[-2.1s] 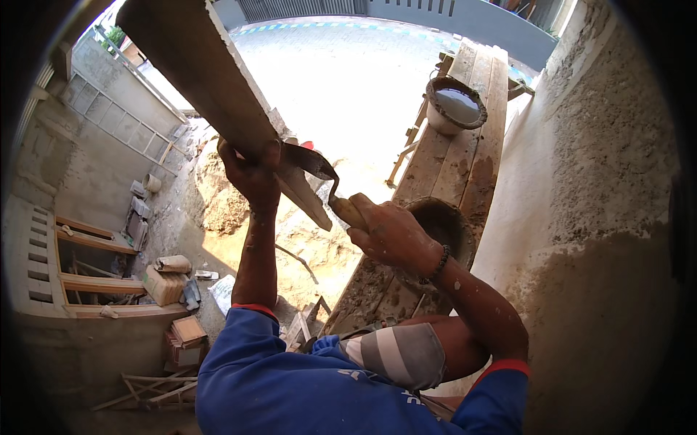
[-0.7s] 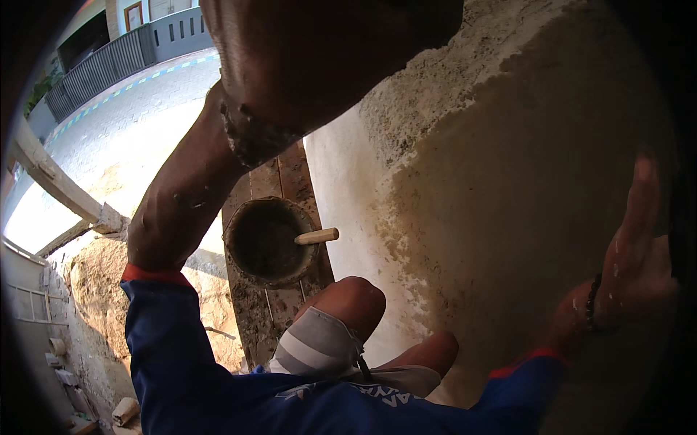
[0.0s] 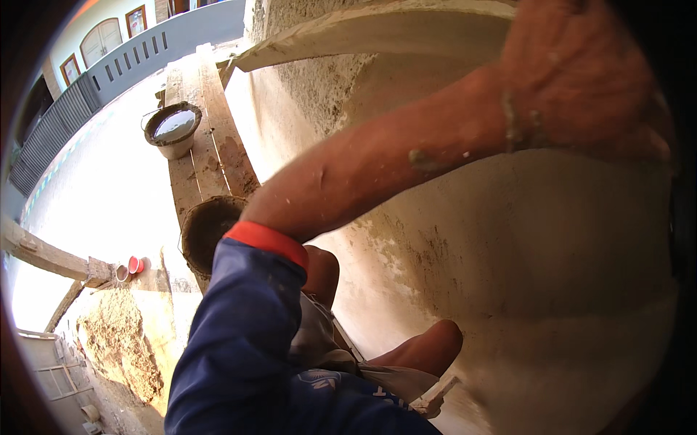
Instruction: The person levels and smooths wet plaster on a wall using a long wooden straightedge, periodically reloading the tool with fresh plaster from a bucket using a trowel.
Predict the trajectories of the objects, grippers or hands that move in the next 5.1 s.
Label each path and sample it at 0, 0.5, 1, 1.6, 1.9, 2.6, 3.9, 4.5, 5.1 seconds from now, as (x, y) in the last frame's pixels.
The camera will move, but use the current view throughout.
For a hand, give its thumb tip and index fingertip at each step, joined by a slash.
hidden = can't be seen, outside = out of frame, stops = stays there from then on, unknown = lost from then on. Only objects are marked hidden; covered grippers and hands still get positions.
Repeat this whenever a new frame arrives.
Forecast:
long wooden straightedge: (457, 30) (435, 236) (397, 282) (390, 304) (398, 299) (393, 286) (403, 212) (408, 253) (426, 178)
left hand: (578, 64)/outside (388, 181)/(396, 184) (360, 245)/(378, 249) (370, 265)/(365, 273) (376, 265)/(377, 270) (376, 259)/(379, 268) (381, 163)/(377, 181) (404, 234)/(397, 247) (405, 131)/(389, 141)

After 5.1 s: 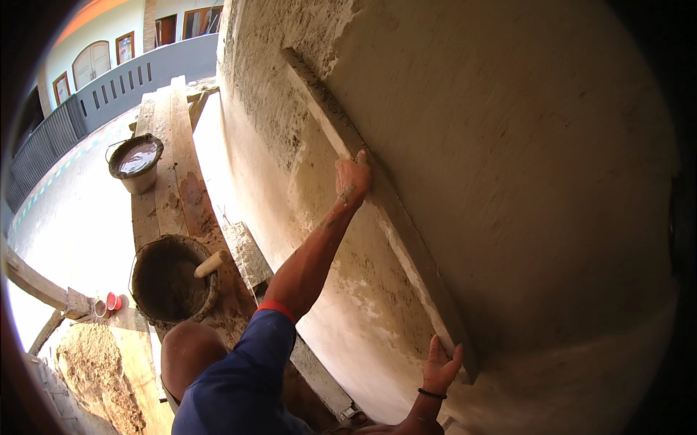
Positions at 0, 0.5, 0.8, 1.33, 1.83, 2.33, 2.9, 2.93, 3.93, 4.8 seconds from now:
long wooden straightedge: (389, 207) (387, 260) (389, 261) (418, 159) (418, 217) (488, 111) (497, 169) (496, 173) (596, 114) (636, 148)
left hand: (361, 156)/(345, 169) (386, 250)/(372, 261) (383, 247)/(369, 257) (394, 99)/(371, 113) (423, 213)/(401, 222) (447, 26)/(414, 35) (501, 111)/(466, 119) (503, 124)/(468, 130) outside outside
right hand: (463, 346)/(457, 336) (452, 400)/(462, 405) (448, 395)/(466, 386) (474, 342)/(496, 334) (482, 391)/(498, 380) (539, 336)/(562, 326) (538, 372)/(559, 360) (535, 375)/(556, 364) (627, 304)/(650, 280) (643, 316)/(660, 293)

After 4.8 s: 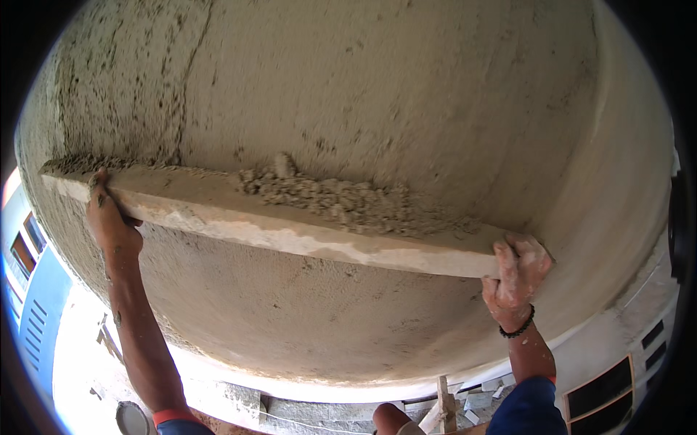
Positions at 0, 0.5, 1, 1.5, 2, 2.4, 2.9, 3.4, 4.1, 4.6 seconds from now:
long wooden straightedge: (283, 223) (295, 196) (119, 313) hidden hidden hidden outside (171, 378) (222, 218) (129, 81)
left hand: (99, 168)/(112, 168) (102, 175)/(111, 168) (64, 324)/(68, 314) unknown
right hand: (488, 268)/(492, 242) (482, 219)/(473, 193) (551, 205)/(554, 142) unknown

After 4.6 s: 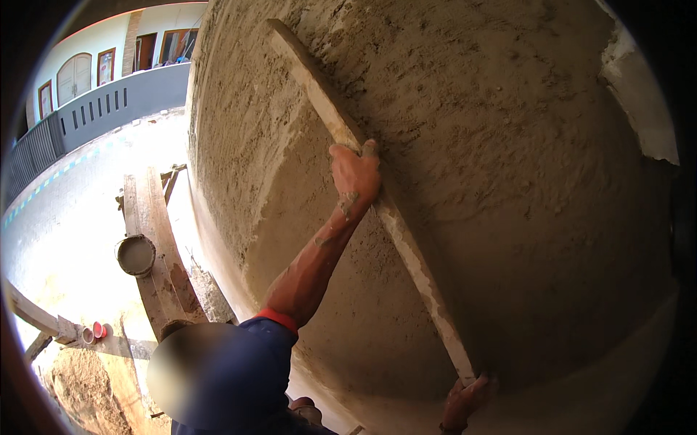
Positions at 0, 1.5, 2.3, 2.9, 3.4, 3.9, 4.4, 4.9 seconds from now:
long wooden straightedge: (387, 207) (493, 102) (239, 305) (109, 362) (166, 374) (293, 319) (403, 253) (468, 115)
left hand: (372, 144)/(348, 156) outside/(393, 14) (164, 262)/(174, 263) (120, 388)/(116, 354) (143, 365)/(156, 360) (250, 290)/(250, 291) (411, 244)/(390, 251) (452, 49)/(418, 56)
right hand: (461, 383)/(481, 372) (581, 290)/(603, 271) (542, 340)/(550, 305) (87, 350)/(81, 342) (297, 366)/(240, 342) (475, 408)/(485, 393) (479, 409)/(496, 403) (513, 355)/(537, 346)

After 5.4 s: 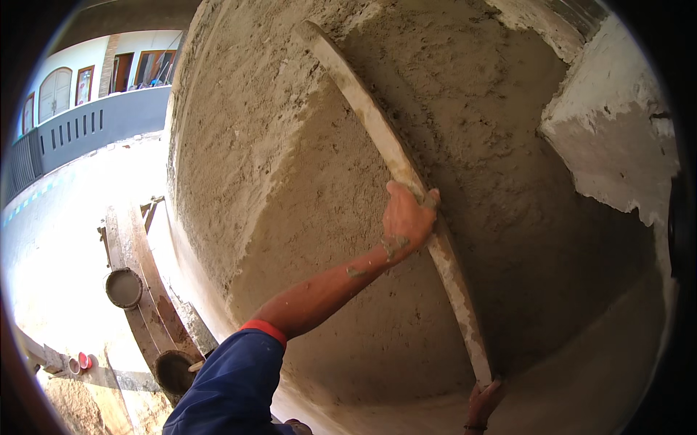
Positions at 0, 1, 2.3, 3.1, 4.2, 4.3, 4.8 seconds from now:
long wooden straightedge: (419, 201) (501, 120) (138, 358) (211, 390) (403, 234) (413, 219) (496, 128)
left hand: (434, 194)/(402, 195) (429, 12)/(424, 30) (114, 386)/(124, 368) (170, 374)/(178, 374) (416, 231)/(387, 228) (432, 214)/(402, 211) (474, 49)/(433, 46)
right hand: (478, 388)/(497, 376) (554, 283)/(576, 267) (156, 328)/(122, 307) (383, 378)/(363, 359) (450, 401)/(468, 390) (455, 398)/(473, 388) (516, 335)/(535, 333)

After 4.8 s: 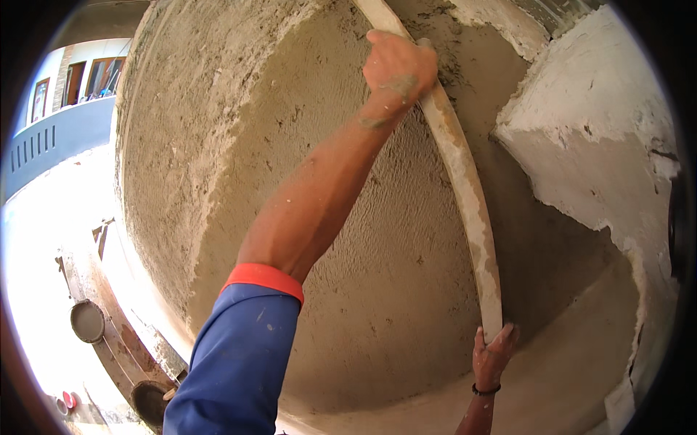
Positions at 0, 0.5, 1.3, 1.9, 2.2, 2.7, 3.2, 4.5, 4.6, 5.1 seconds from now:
long wooden straightedge: (446, 130) (402, 199) (452, 203) (460, 222) (426, 219) (474, 218) (389, 238) (148, 420) (146, 422) (160, 431)
left hand: (423, 46)/(377, 44) (411, 165)/(367, 159) (461, 148)/(424, 136) (476, 171)/(431, 152) (462, 242)/(429, 231) (494, 165)/(460, 153) (421, 250)/(389, 245) (128, 430)/(131, 419) (128, 427)/(130, 416) (148, 429)/(147, 422)
right hand: (481, 334)/(500, 331) (454, 381)/(473, 368) (453, 380)/(472, 372) (458, 388)/(477, 378) (441, 404)/(459, 396) (457, 383)/(478, 376) (433, 403)/(454, 392) (154, 426)/(133, 416) (149, 431)/(129, 421) outside

